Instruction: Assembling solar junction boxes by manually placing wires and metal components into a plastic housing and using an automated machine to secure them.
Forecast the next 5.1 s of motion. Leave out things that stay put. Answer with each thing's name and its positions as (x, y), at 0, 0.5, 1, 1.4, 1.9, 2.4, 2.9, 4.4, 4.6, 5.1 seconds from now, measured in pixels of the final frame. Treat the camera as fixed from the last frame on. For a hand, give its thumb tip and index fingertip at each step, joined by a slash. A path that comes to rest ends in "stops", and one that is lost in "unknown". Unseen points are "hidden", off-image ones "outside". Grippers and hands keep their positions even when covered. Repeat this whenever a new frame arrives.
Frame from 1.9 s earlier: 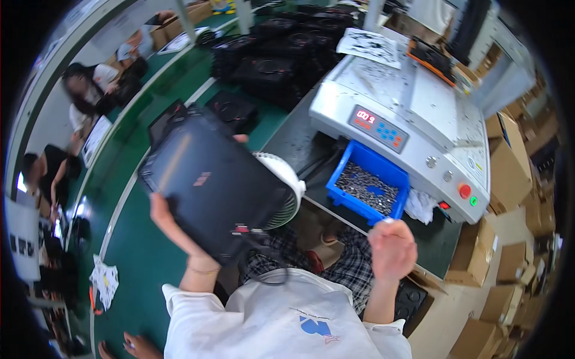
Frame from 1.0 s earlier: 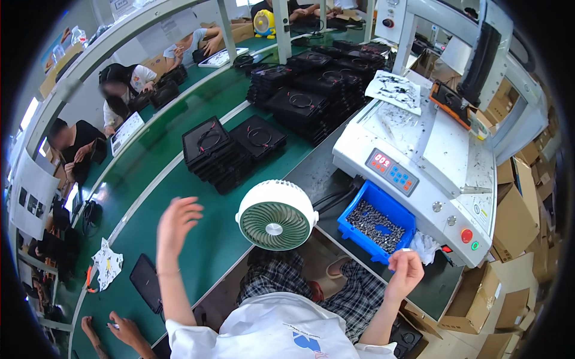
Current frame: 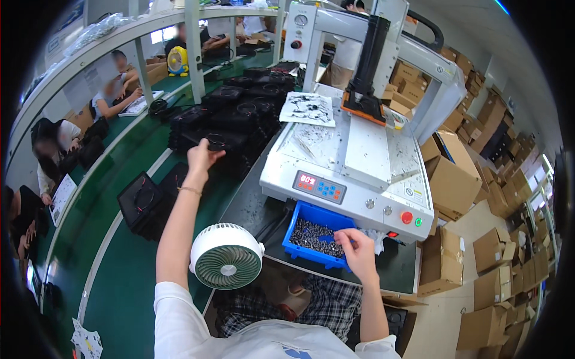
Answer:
black plastic housing with cable: (217, 140) (215, 157) (243, 185) (255, 198) (282, 217) (283, 220) (285, 222) (416, 233) (429, 210) (367, 127)
black plastic housing with cable: (364, 104) (364, 104) (364, 104) (364, 104) (364, 104) (364, 104) (364, 104) (371, 138) (372, 137) (329, 107)
small metal component: hidden hidden hidden (331, 251) (316, 268) (306, 272) (304, 273) hidden hidden hidden
left hand: (208, 139)/(218, 147) (193, 169)/(197, 165) (228, 201)/(229, 182) (257, 221)/(249, 195) (288, 245)/(280, 216) (291, 247)/(283, 220) (292, 247)/(285, 221) (383, 139)/(347, 120) (390, 146)/(352, 112) (340, 122)/(295, 86)
right hand: (341, 235)/(336, 235) (324, 237)/(325, 234) (324, 235)/(326, 235) (337, 243)/(333, 238) (313, 273)/(319, 262) (303, 283)/(311, 266) (302, 280)/(308, 270) (398, 262)/(419, 222) (413, 228)/(435, 200) (345, 133)/(373, 129)

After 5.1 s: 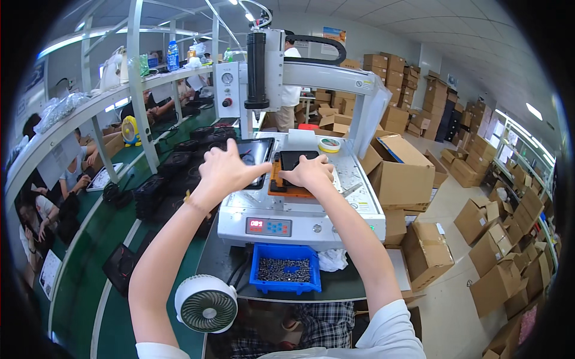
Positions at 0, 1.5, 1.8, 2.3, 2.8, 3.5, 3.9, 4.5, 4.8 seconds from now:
black plastic housing with cable: (252, 160) (291, 250) (293, 268) (281, 288) (285, 307) (227, 251) (234, 261) stops
left hand: (268, 168)/(227, 146) (291, 289)/(268, 232) (292, 304)/(273, 246) (221, 254)/(260, 261) (262, 282)/(304, 295) (195, 265)/(239, 242) (221, 282)/(248, 250) stops
right hand: (280, 174)/(306, 161) (360, 243)/(360, 232) (335, 257)/(318, 253) (335, 274)/(319, 266) (311, 303)/(306, 296) (303, 335)/(311, 329) (274, 320)/(273, 310) (273, 314)/(274, 319) (273, 315)/(273, 318)

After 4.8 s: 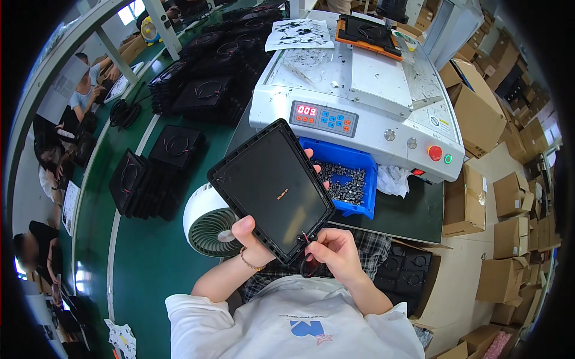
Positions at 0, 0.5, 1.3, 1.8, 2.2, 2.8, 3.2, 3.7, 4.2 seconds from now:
black plastic housing with cable: (272, 191) (269, 196) (258, 200) (141, 275) (164, 334) (152, 349) hidden hidden hidden
black plastic housing with cable: (204, 92) (204, 92) (204, 92) (204, 92) (204, 92) (204, 92) (203, 94) (181, 106) (244, 147)
left hand: (244, 212)/(291, 145) (257, 227)/(289, 151) (238, 225)/(279, 147) (117, 298)/(122, 258) (146, 354)/(153, 338) (189, 141)/(199, 141) (214, 99)/(221, 104) (170, 133)/(173, 126) (243, 167)/(237, 139)
right hand: (308, 247)/(308, 249) (308, 246)/(305, 238) (311, 249)/(307, 243) (332, 264)/(307, 242) (359, 235)/(341, 236) (378, 239)/(368, 242) (397, 238)/(393, 245) (353, 183)/(352, 178) (350, 182)/(349, 175)

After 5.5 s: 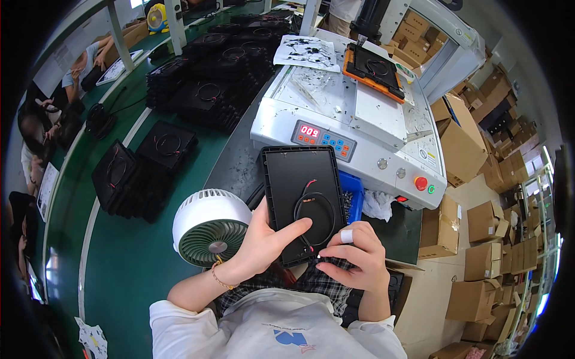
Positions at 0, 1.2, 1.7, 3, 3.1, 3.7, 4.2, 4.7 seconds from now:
black plastic housing with cable: (375, 69) (375, 69) (375, 69) (375, 69) (375, 69) (375, 69) (375, 69) (381, 86)
black plastic housing with cable: (304, 202) (296, 206) (293, 206) (294, 208) (295, 208) (296, 199) (440, 190) (467, 186)
left hand: (308, 224)/(300, 192) (309, 221)/(303, 195) (309, 222)/(303, 195) (310, 222)/(304, 196) (310, 222)/(304, 197) (313, 219)/(301, 188) (354, 82)/(323, 57) (402, 100)/(361, 49)
right hand: (319, 266)/(323, 251) (324, 258)/(327, 251) (324, 257)/(326, 253) (321, 267)/(326, 255) (318, 269)/(326, 254) (311, 259)/(338, 183) (403, 232)/(428, 174) (435, 211)/(460, 183)

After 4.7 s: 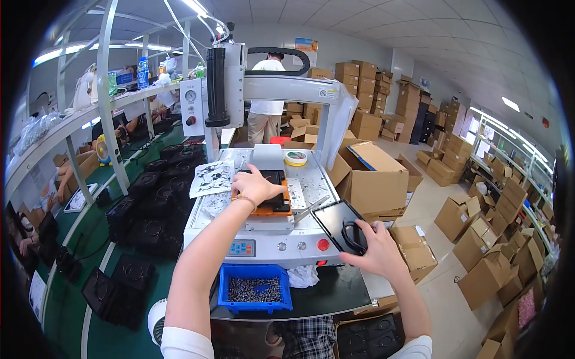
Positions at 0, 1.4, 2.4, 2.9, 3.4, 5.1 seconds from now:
black plastic housing with cable: (268, 186) (214, 249) (263, 313) (261, 338) (228, 308) (200, 308)
black plastic housing with cable: (342, 227) (248, 177) stops
left hand: (287, 188)/(245, 163) (227, 269)/(184, 213) (254, 316)/(233, 277) (224, 311)/(280, 318) (190, 298)/(244, 293) (176, 322)/(211, 278)
right hand: (342, 257)/(361, 222) (340, 245)/(344, 231) (305, 285)/(287, 280) (293, 311)/(281, 303) (292, 350)/(296, 345) (243, 337)/(243, 335)

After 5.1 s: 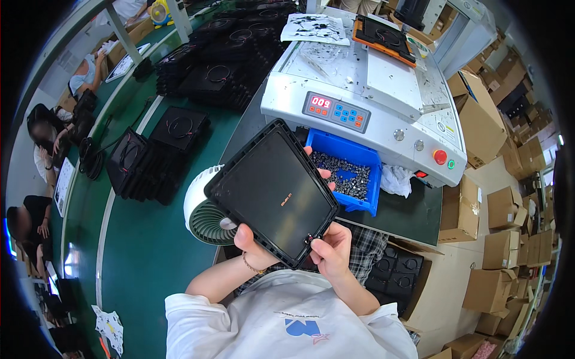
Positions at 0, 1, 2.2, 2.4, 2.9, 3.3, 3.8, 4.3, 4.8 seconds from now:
black plastic housing with cable: (273, 193) (153, 327) hidden hidden hidden hidden hidden hidden hidden
black plastic housing with cable: (180, 127) (180, 127) (190, 121) (174, 119) (224, 125) (292, 165) (295, 170) (285, 166) (306, 174)
small metal component: hidden hidden hidden hidden hidden (355, 223) (321, 234) hidden hidden
left hand: (234, 221)/(300, 148) (129, 342)/(137, 324) (180, 135)/(187, 132) (162, 149)/(163, 142) (201, 156)/(190, 119) (286, 185)/(265, 149) (293, 195)/(271, 157) (280, 182)/(259, 153) (292, 189)/(281, 163)
right hand: (310, 239)/(310, 236) (384, 224)/(365, 222) (384, 208)/(382, 204) (367, 184)/(365, 179) (349, 171)/(348, 168) (366, 218)/(366, 210) (321, 239)/(328, 229) (371, 178)/(370, 166) (359, 200)/(351, 184)

